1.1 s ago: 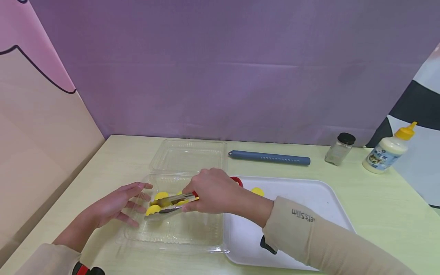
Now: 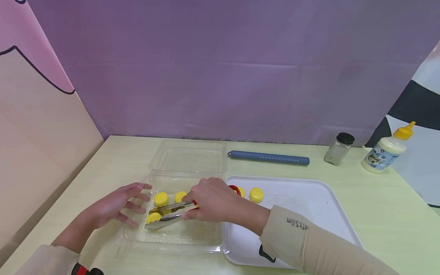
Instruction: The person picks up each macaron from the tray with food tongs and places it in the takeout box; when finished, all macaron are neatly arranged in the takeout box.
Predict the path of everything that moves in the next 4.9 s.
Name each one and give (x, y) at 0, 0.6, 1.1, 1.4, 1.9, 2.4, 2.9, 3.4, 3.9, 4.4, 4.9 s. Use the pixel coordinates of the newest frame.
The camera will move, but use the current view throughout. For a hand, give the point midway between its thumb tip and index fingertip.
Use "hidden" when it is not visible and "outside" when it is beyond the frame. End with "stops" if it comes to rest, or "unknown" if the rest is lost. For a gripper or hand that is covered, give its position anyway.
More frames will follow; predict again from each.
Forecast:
red-handled metal tongs: (192, 206) (193, 207) (207, 199) (225, 191) (267, 183) (294, 190) (299, 195) (301, 197) (300, 198) (301, 199) (303, 194)
yellow macaron: (256, 195) (256, 195) (256, 195) (256, 195) (256, 195) (256, 195) (256, 195) (256, 195) (256, 195) (258, 192) (258, 182)
right hand: (193, 209) (194, 207) (207, 198) (226, 190) (267, 181) (293, 187) (298, 193) (298, 195) (297, 196) (298, 198) (301, 192)

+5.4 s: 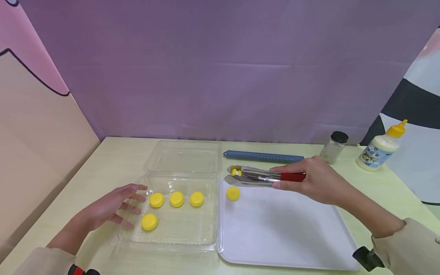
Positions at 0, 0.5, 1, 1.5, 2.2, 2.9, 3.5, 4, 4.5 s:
red-handled metal tongs: (280, 180) (264, 175) (225, 189) (214, 195) (205, 199) (208, 202) (214, 198) (240, 190) (273, 189)
yellow macaron: (236, 173) (219, 174) (186, 198) (181, 210) (174, 216) (172, 221) stops
right hand: (279, 179) (261, 176) (226, 190) (216, 200) (207, 205) (209, 207) (215, 197) (241, 187) (273, 186)

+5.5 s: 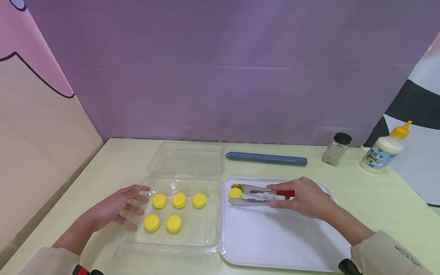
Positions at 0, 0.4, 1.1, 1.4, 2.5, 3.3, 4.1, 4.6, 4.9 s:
red-handled metal tongs: (276, 197) (278, 197) (293, 192) (297, 179) (239, 194) (231, 199) (228, 201) (234, 201) (243, 197)
yellow macaron: (235, 194) (235, 193) (247, 180) (245, 168) (197, 209) (196, 220) stops
right hand: (275, 195) (276, 194) (292, 189) (297, 178) (238, 199) (233, 208) (231, 208) (233, 200) (242, 194)

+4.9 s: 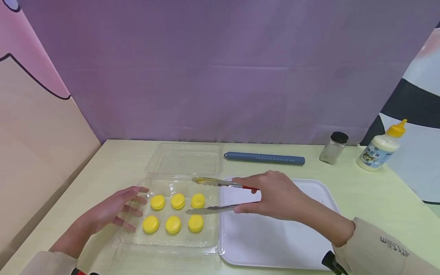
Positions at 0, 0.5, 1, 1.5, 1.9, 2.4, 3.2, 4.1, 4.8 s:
red-handled metal tongs: (242, 197) (272, 197) (312, 203) (345, 209) (365, 215) (374, 220) stops
right hand: (241, 194) (271, 192) (314, 194) (348, 197) (368, 203) (376, 213) (377, 216) (375, 214) (330, 176)

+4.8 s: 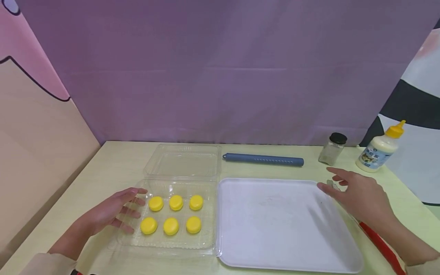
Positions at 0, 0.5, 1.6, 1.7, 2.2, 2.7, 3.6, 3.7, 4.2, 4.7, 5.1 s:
clear hinged takeout box: (173, 217) (173, 217) (173, 217) (173, 218) (173, 217) (172, 212) (172, 206) stops
left hand: (154, 190) (154, 190) (155, 190) (155, 190) (155, 189) (155, 187) (151, 185) (149, 182) (149, 183) (153, 189) (154, 189)
right hand: (328, 177) (272, 167) (227, 161) (226, 162) (226, 156) (225, 153) (229, 181) (230, 182) (232, 190) (229, 195) (228, 202)

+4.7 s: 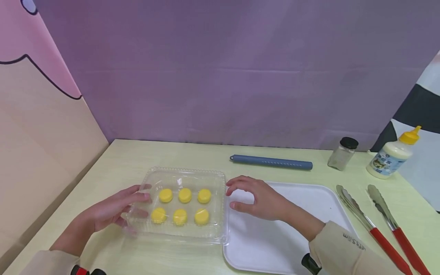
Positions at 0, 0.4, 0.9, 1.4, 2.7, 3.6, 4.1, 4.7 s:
left hand: (161, 189) (162, 189) (162, 189) (160, 190) (144, 213) (137, 228) (139, 228) unknown
right hand: (236, 197) (236, 204) (234, 228) (229, 236) stops

